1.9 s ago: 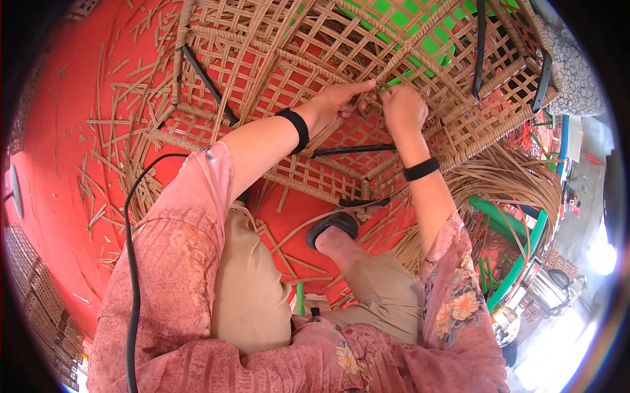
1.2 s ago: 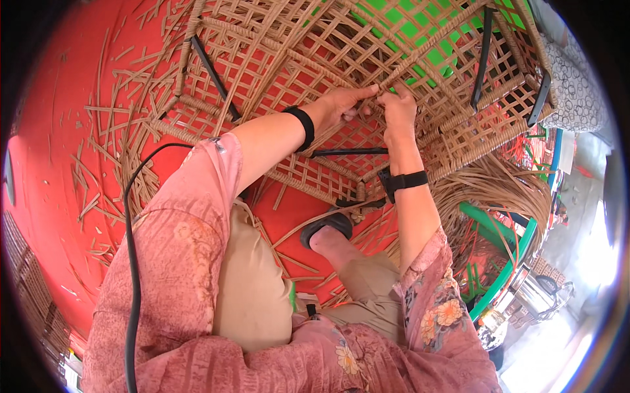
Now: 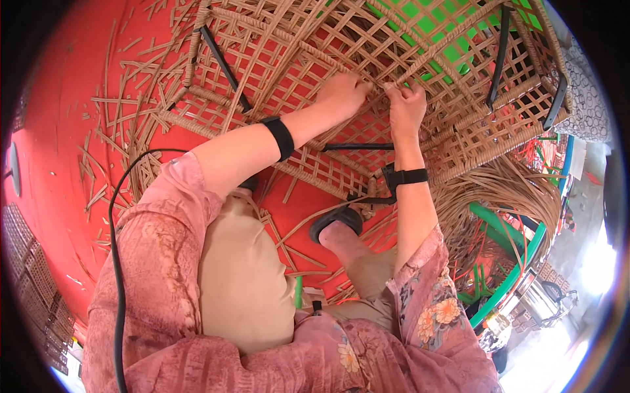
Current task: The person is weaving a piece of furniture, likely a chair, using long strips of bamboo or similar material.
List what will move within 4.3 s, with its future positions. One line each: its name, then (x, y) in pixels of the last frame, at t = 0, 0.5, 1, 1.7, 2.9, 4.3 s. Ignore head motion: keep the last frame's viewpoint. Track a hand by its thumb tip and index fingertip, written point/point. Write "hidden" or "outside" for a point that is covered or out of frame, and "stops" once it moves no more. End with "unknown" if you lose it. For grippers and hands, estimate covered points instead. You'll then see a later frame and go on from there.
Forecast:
long tan weaving strip: (325, 209) (325, 209) (364, 137) (374, 190) (389, 158) (358, 165)
left hand: (368, 87)/(361, 97) (371, 88)/(373, 82) (346, 184)/(331, 177) (318, 296)/(313, 288) (398, 81)/(390, 70) (386, 93)/(384, 78)
right hand: (388, 84)/(404, 79) (390, 84)/(406, 78) (390, 78)/(402, 81) (378, 91)/(398, 84) (381, 99)/(394, 89) (366, 119)/(374, 119)

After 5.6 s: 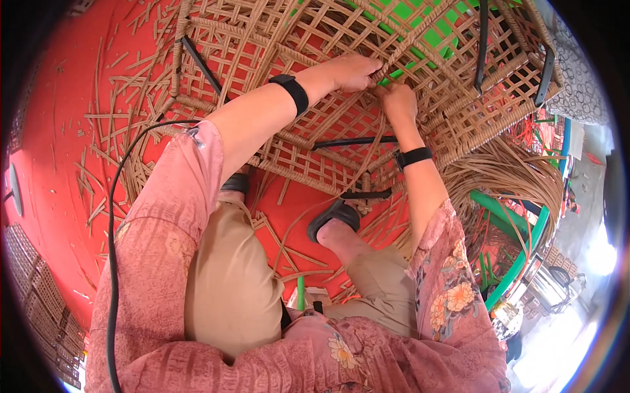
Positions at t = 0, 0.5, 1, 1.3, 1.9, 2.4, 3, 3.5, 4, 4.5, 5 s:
long tan weaving strip: (368, 159) (358, 176) (350, 181) (349, 182) (349, 185) (348, 187) (344, 191) (361, 174) (333, 145) (382, 180) (374, 164)
left hand: (374, 86)/(373, 70) (373, 85)/(377, 69) (374, 86)/(378, 68) (373, 85)/(377, 71) (374, 83)/(379, 70) (375, 81)/(376, 70) (347, 99)/(349, 98) (344, 107)/(336, 100) (317, 203)/(300, 201) (344, 286)/(343, 278) (350, 110)/(347, 96)
right hand: (372, 88)/(385, 96) (381, 95)/(391, 97) (371, 95)/(385, 85) (359, 96)/(383, 84) (359, 97)/(373, 83) (354, 91)/(374, 82) (352, 91)/(366, 92) (363, 85)/(363, 94) (358, 84)/(362, 95) (356, 96)/(368, 93) (357, 102)/(366, 90)

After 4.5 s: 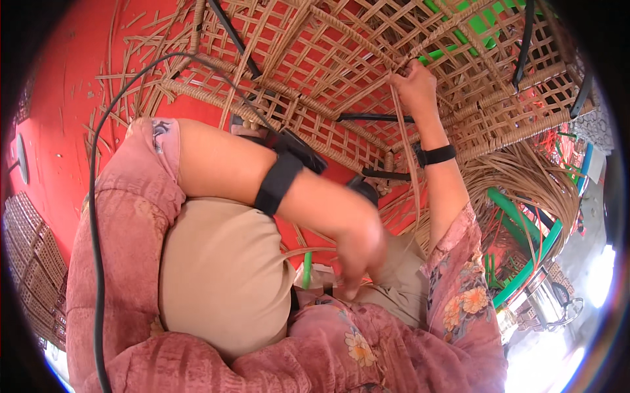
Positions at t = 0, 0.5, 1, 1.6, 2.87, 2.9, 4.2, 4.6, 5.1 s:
long tan weaving strip: (411, 162) (401, 145) (383, 158) (403, 157) (330, 178) (330, 177) (329, 185) (361, 124) (389, 146)
left hand: (357, 269)/(356, 261) (381, 85)/(380, 70) (388, 81)/(390, 81) (388, 80)/(392, 82) (393, 75)/(388, 82) (393, 75)/(389, 82) (381, 79)/(381, 70) (366, 85)/(366, 72) (374, 248)/(367, 220)
right hand: (390, 72)/(403, 70) (391, 77)/(401, 67) (397, 81)/(413, 68) (392, 79)/(390, 88) (396, 84)/(396, 87) (399, 86)/(402, 88) (385, 80)/(388, 83) (389, 76)/(387, 77) (386, 81)/(386, 83)

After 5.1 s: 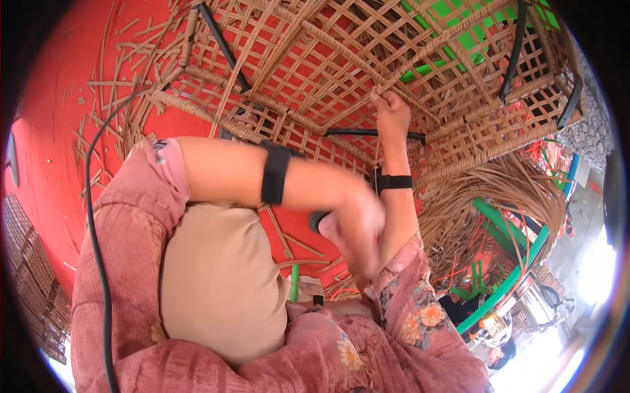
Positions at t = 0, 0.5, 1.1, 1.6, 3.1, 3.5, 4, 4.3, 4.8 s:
long tan weaving strip: (377, 162) (374, 183) (352, 186) (357, 142) (316, 200) (316, 199) (351, 160) (380, 163) (320, 205)
left hand: (363, 262)/(355, 234) (377, 94)/(371, 86) (374, 93)/(369, 82) (370, 116)/(355, 110) (369, 102)/(363, 99) (359, 98)/(371, 87) (335, 147)/(336, 135) (379, 249)/(354, 239) (357, 102)/(361, 92)
right hand: (376, 97)/(376, 99) (382, 100)/(380, 96) (379, 100)/(383, 88) (375, 91)/(379, 89) (379, 100)/(384, 93) (369, 101)/(370, 96) (364, 95)/(365, 93) (365, 104)/(369, 98) (374, 105)/(375, 98)

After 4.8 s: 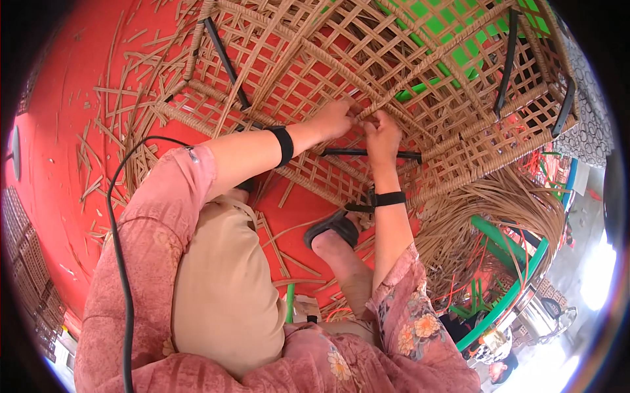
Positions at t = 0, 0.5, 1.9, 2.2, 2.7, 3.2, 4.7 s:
long tan weaving strip: (315, 223) (312, 225) (294, 233) (294, 232) (288, 231) (348, 156) (345, 129)
left hand: (352, 120)/(357, 110) (352, 121)/(357, 112) (362, 137)/(352, 140) (349, 128)/(350, 118) (343, 121)/(345, 114) (337, 194)/(327, 186) (344, 126)/(349, 115)
right hand: (369, 123)/(370, 116) (362, 122)/(364, 110) (359, 128)/(363, 118) (363, 128)/(367, 117) (357, 127)/(365, 109) (347, 127)/(356, 118) (350, 132)/(364, 115)

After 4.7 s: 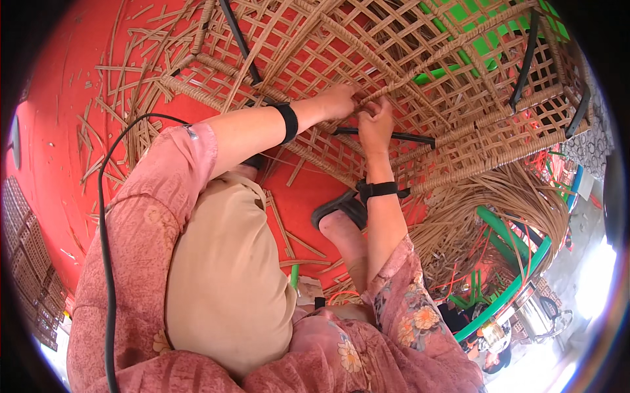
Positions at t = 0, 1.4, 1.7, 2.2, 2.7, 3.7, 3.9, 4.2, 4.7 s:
long tan weaving strip: (358, 108) (317, 174) (356, 110) (356, 109) (351, 133) (358, 111) (304, 201) (305, 203) (353, 112)
left hand: (357, 105)/(363, 95) (356, 122)/(354, 127) (349, 111)/(349, 105) (356, 110)/(359, 106) (351, 104)/(350, 94) (353, 111)/(358, 102) (359, 110)/(359, 103) (359, 108)/(355, 104) (353, 107)/(355, 99)
right hand: (363, 112)/(379, 95) (358, 108)/(362, 108) (363, 109)/(368, 107) (366, 111)/(367, 108) (364, 110)/(368, 95) (365, 112)/(364, 101) (366, 111)/(368, 104) (363, 112)/(365, 109) (355, 113)/(372, 102)

